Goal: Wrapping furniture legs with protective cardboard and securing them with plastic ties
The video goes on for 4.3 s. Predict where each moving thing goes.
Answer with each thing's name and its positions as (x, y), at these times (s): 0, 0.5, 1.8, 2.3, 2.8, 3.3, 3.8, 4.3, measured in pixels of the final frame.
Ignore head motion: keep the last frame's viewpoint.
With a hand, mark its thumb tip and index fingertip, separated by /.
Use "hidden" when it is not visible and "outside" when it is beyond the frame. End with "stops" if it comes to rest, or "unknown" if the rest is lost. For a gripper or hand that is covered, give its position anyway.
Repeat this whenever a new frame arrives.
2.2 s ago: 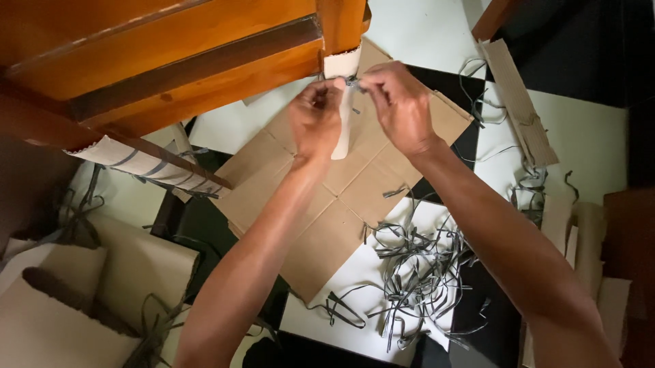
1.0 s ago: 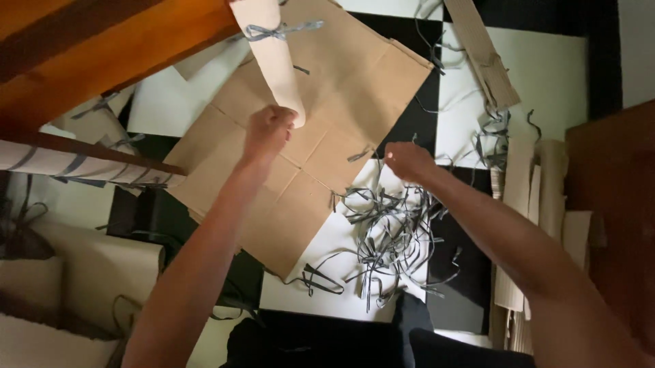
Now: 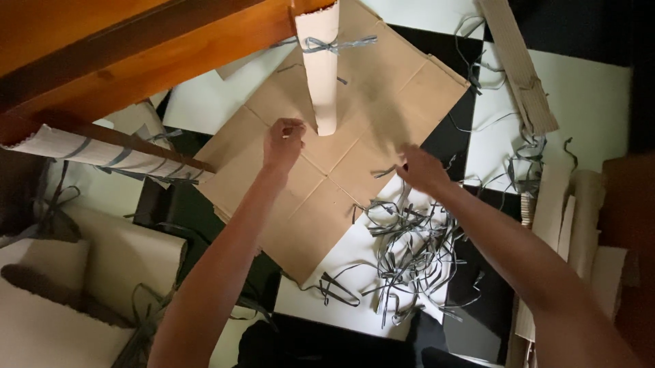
gray plastic tie: (394, 170) (387, 176) (307, 203) (251, 186) (371, 71) (352, 93) (344, 124) (339, 120)
left hand: (302, 130)/(302, 125) (315, 133)/(315, 131) (287, 198)/(289, 167) (282, 174)/(286, 172) (301, 119)/(290, 100) (329, 66)/(308, 48) (317, 72)/(313, 47) (298, 69)/(299, 63)
right hand: (396, 167)/(401, 158) (394, 180)/(389, 166) (353, 164)/(349, 160) (312, 161)/(312, 172) (390, 83)/(390, 89) (388, 41)/(387, 41) (346, 72)/(339, 60) (316, 77)/(319, 53)

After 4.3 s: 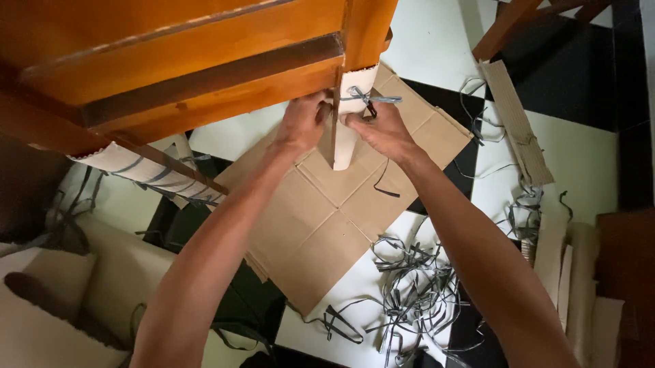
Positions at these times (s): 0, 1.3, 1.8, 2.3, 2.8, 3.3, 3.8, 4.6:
gray plastic tie: (383, 171) (368, 120) (355, 129) (354, 128) (361, 124) (363, 121) (364, 115) (356, 114)
left hand: (328, 110)/(329, 105) (320, 148)/(321, 145) (338, 160)/(339, 160) (350, 145)/(350, 146) (350, 126)/(345, 129) (357, 125)/(357, 127) (344, 118)/(339, 119) (325, 120)/(328, 125)
right hand: (348, 122)/(351, 99) (378, 142)/(362, 128) (359, 134)/(354, 131) (359, 139)/(355, 144) (364, 131)/(362, 134) (366, 130)/(366, 133) (391, 114)/(389, 121) (370, 116)/(374, 100)

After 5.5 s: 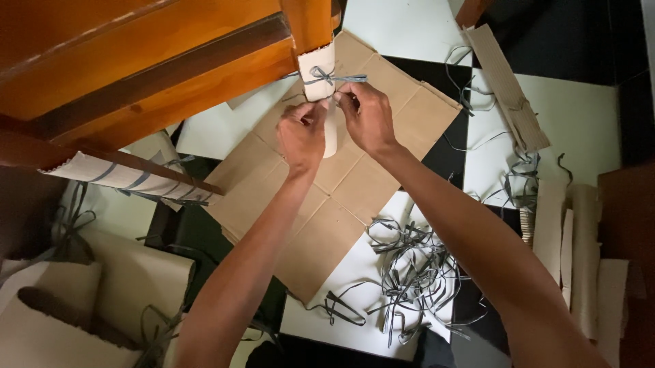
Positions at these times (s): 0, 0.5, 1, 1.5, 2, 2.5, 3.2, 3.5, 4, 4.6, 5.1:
gray plastic tie: hidden hidden hidden hidden hidden hidden hidden hidden hidden (410, 199) (414, 139)
left hand: (323, 104)/(320, 107) (330, 102)/(332, 102) (324, 104)/(326, 104) (332, 105)/(326, 104) (329, 108)/(327, 106) (317, 111)/(324, 112) (327, 105)/(327, 104) (318, 105)/(318, 107) (296, 163)/(295, 161) (280, 209)/(280, 199) (286, 206)/(287, 195)
right hand: (338, 93)/(340, 100) (342, 113)/(335, 120) (335, 103)/(333, 101) (337, 99)/(337, 101) (331, 100)/(330, 97) (329, 109)/(325, 101) (338, 97)/(330, 98) (344, 86)/(337, 89) (402, 163)/(406, 167) (413, 197)/(408, 191) (416, 153)/(420, 154)

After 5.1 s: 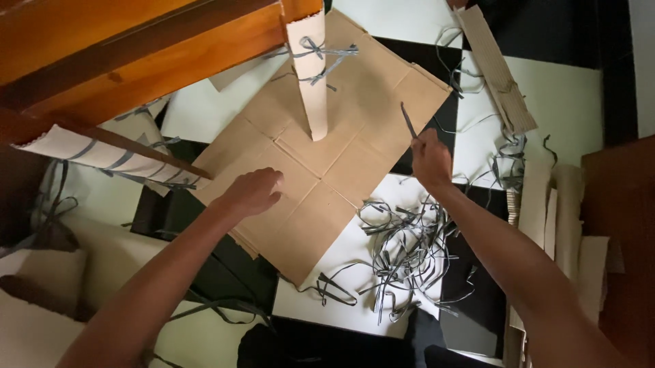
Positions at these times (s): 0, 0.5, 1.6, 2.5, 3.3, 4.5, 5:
gray plastic tie: (411, 128) (317, 158) (312, 149) (308, 150) (341, 89) (340, 87) (333, 95)
left hand: (278, 193)/(279, 182) (314, 163)/(319, 155) (282, 135)/(284, 134) (287, 141)/(289, 143) (313, 101)/(300, 66) (276, 110)/(277, 107) (280, 126)/(284, 123)
right hand: (413, 143)/(417, 144) (324, 164)/(322, 161) (329, 153)/(331, 160) (322, 152)/(322, 158) (339, 89)/(333, 81) (356, 92)/(351, 88) (340, 114)/(331, 109)

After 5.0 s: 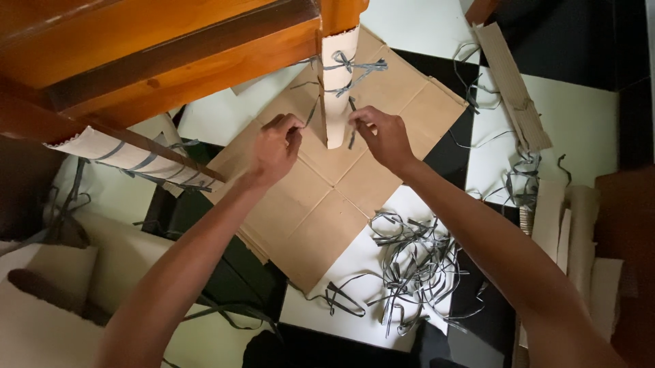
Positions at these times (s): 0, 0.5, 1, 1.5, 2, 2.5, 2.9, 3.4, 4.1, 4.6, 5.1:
gray plastic tie: (351, 103) (347, 108) (336, 121) (339, 106) (347, 113) (352, 117) (345, 118) (342, 110) stops
left hand: (296, 131)/(301, 128) (298, 136)/(303, 137) (324, 146)/(327, 146) (334, 154)/(332, 153) (330, 151)/(331, 145) (345, 121)/(341, 127) (342, 119)/(346, 124) (308, 123)/(311, 127) (311, 113)/(317, 119) (312, 114)/(320, 120) (322, 109)/(325, 116)
right hand: (356, 122)/(348, 116) (350, 125)/(345, 126) (342, 125)/(340, 123) (341, 130)/(334, 128) (351, 122)/(347, 125) (351, 123)/(350, 126) (347, 122)/(349, 122) (368, 113)/(367, 119) (365, 111)/(366, 90) (357, 108)/(359, 107) (359, 104)/(360, 108)

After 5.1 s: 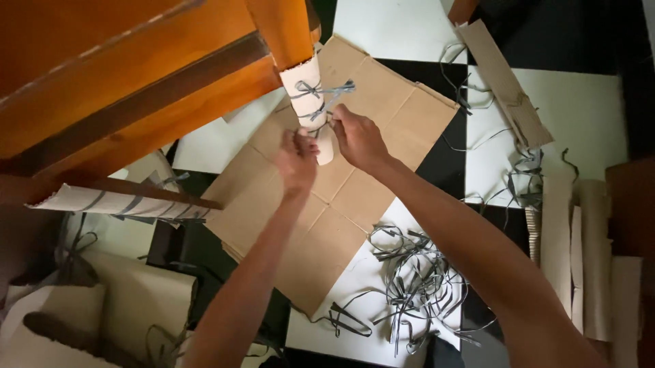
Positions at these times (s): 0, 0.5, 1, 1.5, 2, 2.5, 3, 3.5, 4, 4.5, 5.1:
gray plastic tie: (318, 129) (324, 123) (324, 124) (321, 126) (322, 124) (323, 124) (322, 122) (321, 123) (325, 119) (318, 116) (318, 116)
left hand: (300, 129)/(305, 135) (318, 126)/(319, 132) (321, 122)/(323, 127) (321, 121)/(319, 123) (319, 121)/(319, 125) (320, 124)/(317, 130) (318, 130)/(314, 126) (317, 133)/(314, 133) (310, 130)/(308, 127) (273, 223)/(268, 208) (251, 244)/(248, 234)
right hand: (332, 119)/(335, 123) (332, 117)/(336, 117) (331, 130)/(328, 138) (322, 132)/(318, 136) (322, 130)/(321, 135) (328, 124)/(322, 128) (329, 119)/(325, 130) (328, 119)/(326, 128) (337, 109)/(334, 116) (409, 208)/(414, 206) (395, 214)/(391, 205)

